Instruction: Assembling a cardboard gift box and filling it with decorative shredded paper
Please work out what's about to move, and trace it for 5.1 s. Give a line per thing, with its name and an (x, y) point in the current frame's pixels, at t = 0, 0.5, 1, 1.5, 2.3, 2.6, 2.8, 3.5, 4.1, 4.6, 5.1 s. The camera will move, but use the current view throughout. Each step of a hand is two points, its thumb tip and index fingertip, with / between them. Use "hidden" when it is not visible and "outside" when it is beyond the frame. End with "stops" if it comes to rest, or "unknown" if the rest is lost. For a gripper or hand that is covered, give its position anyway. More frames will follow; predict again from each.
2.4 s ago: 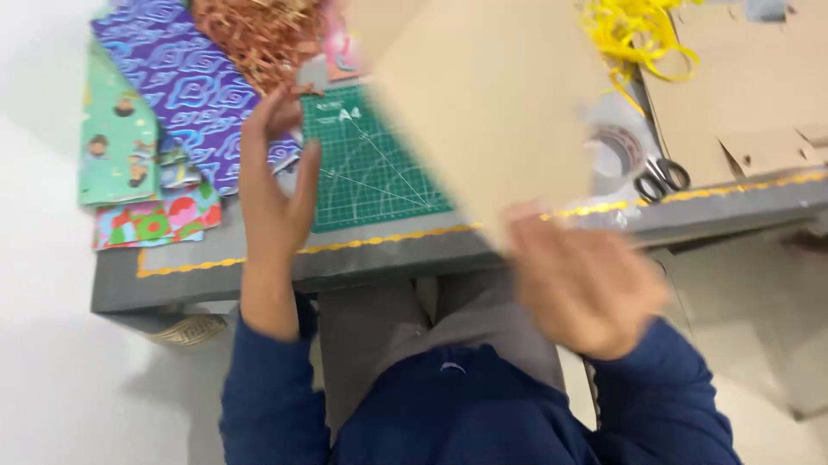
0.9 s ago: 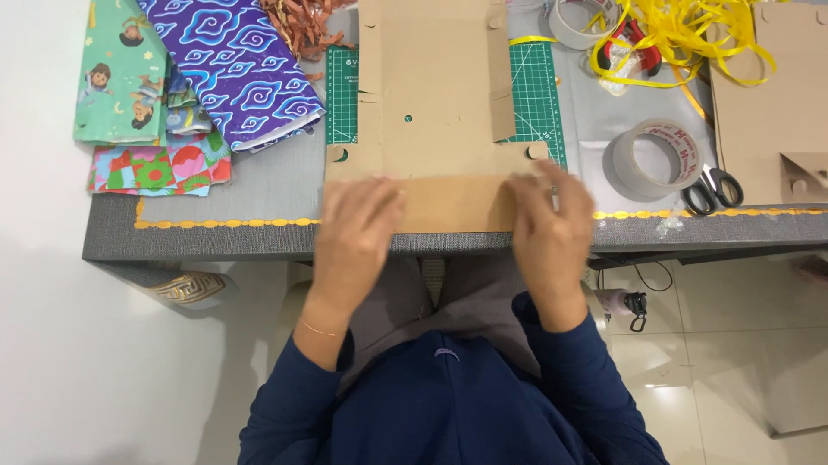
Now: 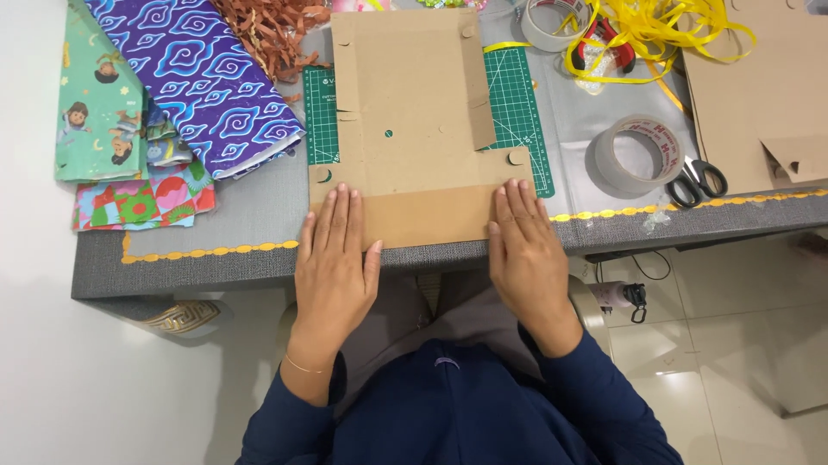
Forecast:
brown cardboard gift box blank: (414, 132) (416, 133) (417, 136) (416, 144) (426, 176) (428, 168) (429, 167) (424, 168) (423, 165) (424, 167) (421, 178)
left hand: (381, 244)/(359, 195) (371, 245)/(361, 196) (386, 243)/(362, 189) (405, 276)/(361, 200) (341, 227)/(336, 227) (344, 195)/(324, 202) (345, 195)/(323, 199) (348, 195)/(318, 182) (350, 196)/(318, 180) (347, 193)/(318, 176) (364, 86)/(369, 62)
right hand: (490, 222)/(494, 189) (383, 240)/(378, 207) (484, 220)/(492, 178) (455, 264)/(491, 187) (537, 212)/(544, 203) (526, 187)/(562, 142) (524, 187)/(558, 142) (490, 189)/(481, 168) (421, 198)/(407, 166) (511, 178)/(514, 148) (441, 256)/(442, 230)

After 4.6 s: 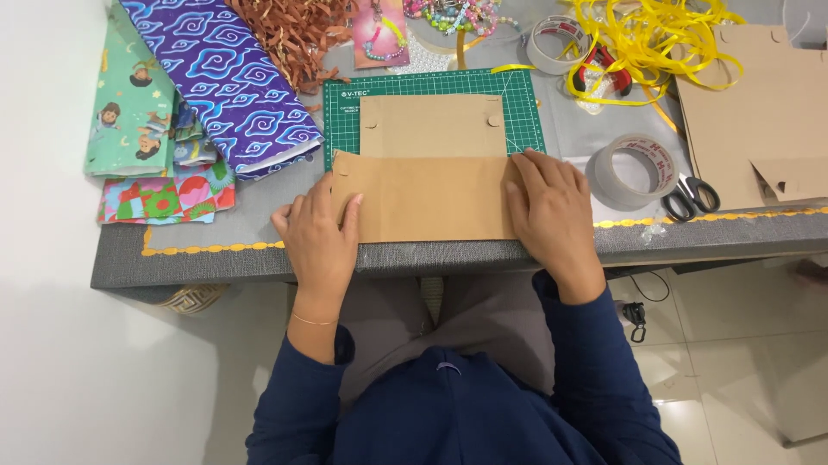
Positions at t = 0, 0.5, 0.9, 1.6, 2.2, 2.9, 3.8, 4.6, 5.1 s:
brown cardboard gift box blank: (433, 173) (431, 182) (436, 179) (429, 178) (424, 180) (428, 177) (426, 184) (407, 198) (400, 186)
left hand: (360, 195)/(334, 178) (381, 97)/(387, 75) (429, 218)/(419, 171) (432, 220)/(425, 173) (433, 221)/(425, 175) (447, 242)/(426, 200) (347, 236)/(342, 196) (368, 244)/(359, 209) (363, 238)/(357, 209)
right hand: (515, 186)/(517, 159) (448, 256)/(449, 231) (498, 224)/(522, 188) (461, 161)/(468, 133) (470, 253)/(478, 220) (472, 239)/(475, 220) (525, 181)/(532, 174) (402, 259)/(399, 201) (413, 174)/(417, 111)

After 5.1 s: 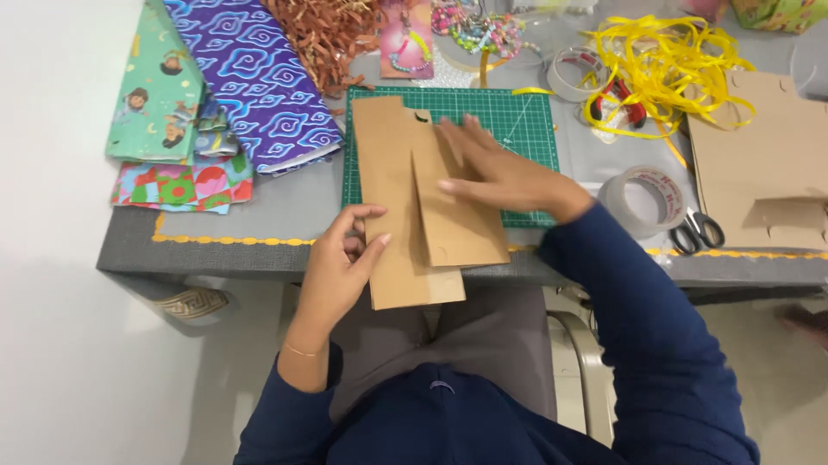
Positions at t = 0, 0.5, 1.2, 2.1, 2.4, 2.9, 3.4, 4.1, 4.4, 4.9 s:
brown cardboard gift box blank: (424, 196) (412, 170) (473, 102) (456, 119) (457, 121) (449, 130) (397, 146) (385, 196) (395, 200) (398, 194)
left hand: (382, 244)/(379, 215) (408, 233)/(398, 228) (407, 84)/(399, 61) (392, 73)/(389, 64) (396, 72)/(385, 69) (405, 75)/(405, 66) (326, 111)/(311, 121) (342, 262)/(312, 239) (445, 285)/(453, 278) (471, 270)/(478, 274)
right hand: (441, 187)/(447, 126) (511, 186)/(498, 126) (526, 64)/(524, 60) (544, 72)/(542, 70) (541, 75)/(546, 75) (532, 81)/(534, 83) (546, 223)/(551, 158) (520, 267)/(491, 258) (506, 258)/(537, 234) (501, 256)/(499, 249)

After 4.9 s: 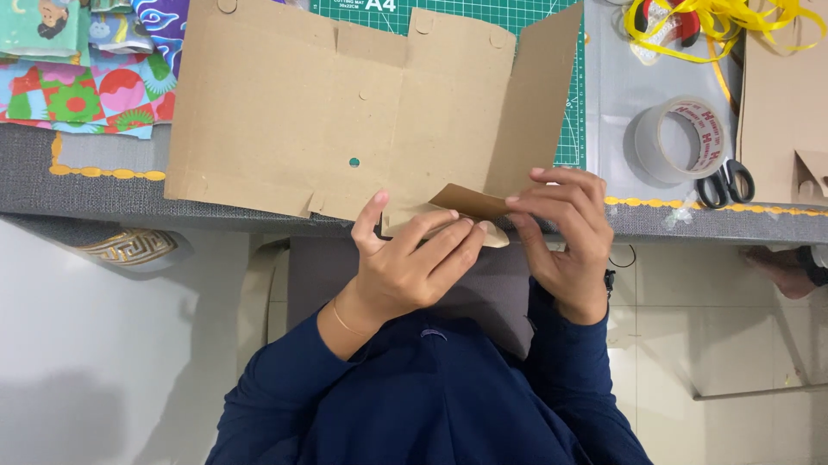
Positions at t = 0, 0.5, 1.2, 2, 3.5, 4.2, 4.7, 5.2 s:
brown cardboard gift box blank: (382, 119) (383, 118) (387, 115) (392, 110) (388, 112) (387, 109) (396, 88) (466, 81)
left hand: (475, 228)/(482, 231) (480, 222)/(485, 230) (481, 221)/(484, 235) (476, 215)/(491, 218) (477, 213)/(493, 219) (208, 142)/(89, 114) outside unknown
right hand: (511, 208)/(510, 199) (509, 210)/(506, 207) (509, 211)/(503, 215) (492, 216)/(493, 208) (507, 200)/(529, 206) (487, 218)/(503, 220) (537, 226)/(534, 189) (447, 223)/(454, 195)

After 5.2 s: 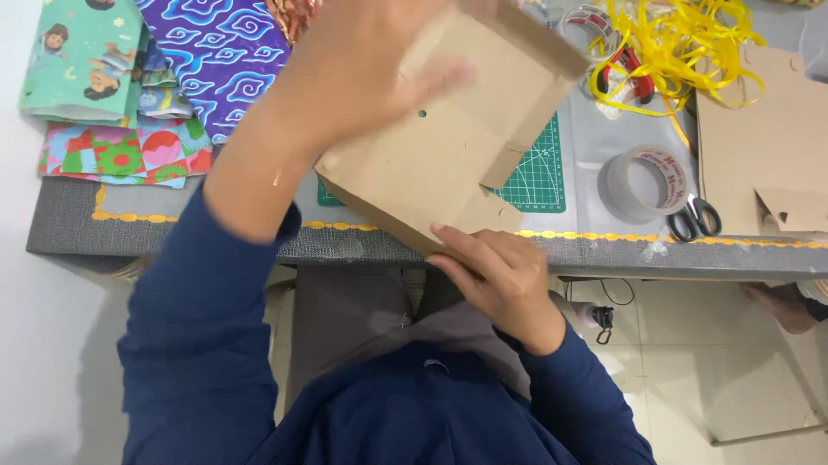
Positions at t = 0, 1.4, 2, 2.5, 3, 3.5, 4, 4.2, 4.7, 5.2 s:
brown cardboard gift box blank: (446, 136) (423, 144) (426, 152) stops
right hand: (434, 255)/(440, 229) (443, 255)/(427, 251) (408, 259)/(403, 265) (409, 249)/(405, 261) (407, 257)/(401, 264) (403, 256)/(401, 266) (399, 249)/(402, 263) (399, 249)/(402, 260) (407, 244)/(407, 257) (405, 241)/(396, 246)

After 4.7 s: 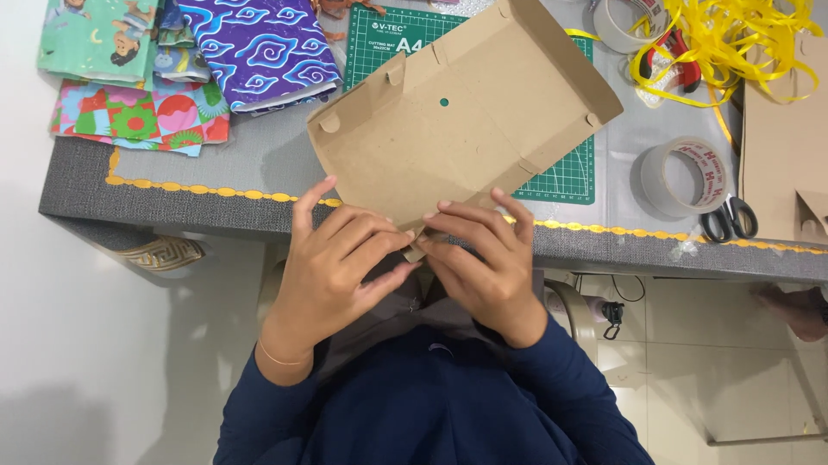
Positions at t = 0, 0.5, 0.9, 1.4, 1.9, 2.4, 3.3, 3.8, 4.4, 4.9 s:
brown cardboard gift box blank: (455, 132) (454, 132) (458, 133) (455, 127) (491, 146) (486, 145) (484, 142) stops
left hand: (417, 254)/(405, 243) (404, 241)/(400, 242) (401, 243)/(402, 246) (434, 222)/(433, 207) (434, 208)/(435, 217) (461, 210)/(464, 230) (461, 212)/(467, 225) (458, 212)/(459, 232) (460, 215)/(450, 243) (460, 212)/(454, 241)
right hand: (428, 231)/(428, 245) (427, 228)/(417, 233) (453, 223)/(426, 242) (522, 181)/(511, 180) (518, 211)/(517, 195) (487, 207)/(476, 212) (479, 204)/(472, 209) (478, 203)/(471, 208) (476, 204)/(476, 210) (481, 206)/(474, 216)

